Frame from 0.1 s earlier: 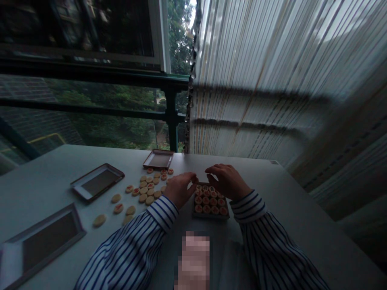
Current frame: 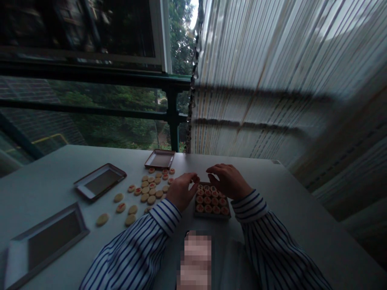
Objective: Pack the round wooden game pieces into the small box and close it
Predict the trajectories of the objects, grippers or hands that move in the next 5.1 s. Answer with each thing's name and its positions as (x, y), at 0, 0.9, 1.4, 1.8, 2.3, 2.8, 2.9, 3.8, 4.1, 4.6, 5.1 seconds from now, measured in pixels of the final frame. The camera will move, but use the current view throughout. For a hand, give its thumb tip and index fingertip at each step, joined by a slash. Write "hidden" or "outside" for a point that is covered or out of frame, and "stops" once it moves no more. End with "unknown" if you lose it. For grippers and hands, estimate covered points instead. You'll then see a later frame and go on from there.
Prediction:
right hand: (210, 176)/(206, 173) (206, 179)/(203, 177) (201, 183)/(198, 182) (201, 184)/(198, 183) (200, 183)/(198, 180) (199, 182)/(199, 181) (199, 182)/(199, 181) (199, 185)/(196, 181) stops

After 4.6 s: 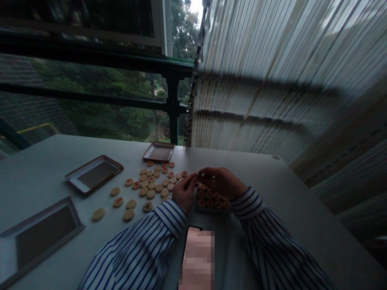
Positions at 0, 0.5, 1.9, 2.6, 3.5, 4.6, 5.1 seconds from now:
right hand: (201, 181)/(198, 176) (201, 182)/(199, 176) (206, 178)/(206, 177) (205, 180)/(208, 181) (204, 179)/(206, 181) stops

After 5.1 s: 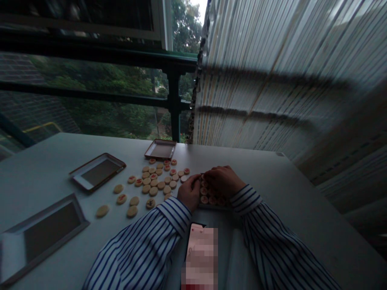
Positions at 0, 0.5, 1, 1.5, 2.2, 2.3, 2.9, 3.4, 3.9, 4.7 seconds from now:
round wooden game piece with red character: (138, 183) (138, 183) (138, 183) (138, 183) (138, 183) hidden hidden hidden (140, 181) (134, 172)
left hand: (198, 181)/(202, 175) (199, 181)/(201, 175) (197, 180)/(200, 174) (194, 178)/(196, 173) (170, 170)/(173, 166) (154, 167)/(158, 163) (137, 179)/(139, 172) (141, 182)/(144, 177) (142, 183)/(143, 178) (140, 174)/(140, 167)
right hand: (208, 178)/(206, 178) (209, 178)/(206, 177) (213, 164)/(209, 162) (218, 158)/(213, 155) (210, 163)/(206, 159) (207, 165)/(203, 160) (154, 174)/(151, 172) (153, 185)/(148, 180) (157, 184)/(154, 180) (158, 182)/(154, 178)

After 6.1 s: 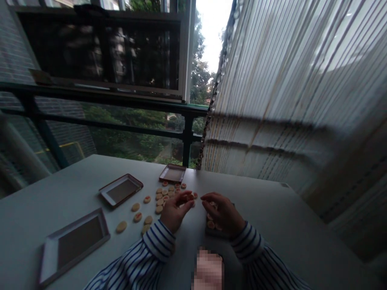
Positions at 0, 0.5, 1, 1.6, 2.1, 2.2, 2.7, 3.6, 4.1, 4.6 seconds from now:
round wooden game piece with red character: (192, 198) (209, 203) (210, 208) (209, 208) (209, 207) (208, 207) (209, 207) (208, 207) (213, 202) (220, 196)
left hand: (194, 202)/(192, 193) (210, 205)/(208, 196) (209, 213)/(210, 203) (209, 211)/(208, 208) (208, 209)/(207, 209) (208, 208)/(207, 208) (210, 210)/(208, 207) (208, 207)/(206, 206) (207, 208)/(206, 205) (209, 213)/(208, 208)
right hand: (204, 203)/(200, 200) (216, 200)/(213, 201) (211, 207)/(209, 206) (212, 209)/(208, 210) (211, 209)/(208, 208) (211, 209)/(208, 208) (212, 208)/(208, 209) (209, 213)/(207, 207) (214, 207)/(211, 203) (220, 198)/(219, 195)

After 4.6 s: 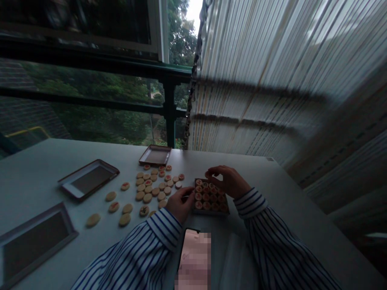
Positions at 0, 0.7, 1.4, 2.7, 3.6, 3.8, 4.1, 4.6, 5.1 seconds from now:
round wooden game piece with red character: (208, 176) (206, 181) stops
right hand: (208, 177)/(207, 174) (208, 182)/(207, 181) (207, 183)/(206, 182) (207, 184)/(206, 183) (207, 183)/(206, 182) (207, 183)/(205, 181) (207, 183)/(204, 182) (208, 182)/(206, 181) (220, 173)/(215, 173)

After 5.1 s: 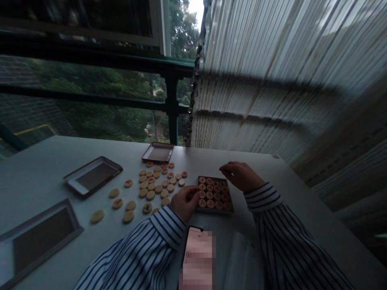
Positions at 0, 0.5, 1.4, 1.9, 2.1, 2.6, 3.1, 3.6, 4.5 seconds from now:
round wooden game piece with red character: (184, 175) (184, 175) (184, 175) (185, 175) (185, 175) (185, 175) (186, 167) (190, 167) (195, 169)
left hand: (199, 194)/(201, 189) (200, 193)/(201, 189) (172, 163)/(173, 160) (187, 172)/(186, 168) (187, 173)/(186, 171) (186, 174)/(187, 174) (188, 169)/(191, 164) (192, 170)/(196, 162) (196, 171)/(198, 167)
right hand: (224, 171)/(219, 171) (223, 172)/(218, 172) (206, 170)/(201, 168) (207, 171)/(203, 168) (210, 170)/(205, 167) (213, 168)/(208, 164) (214, 168)/(209, 164) (212, 168)/(208, 164) (220, 167)/(215, 162)

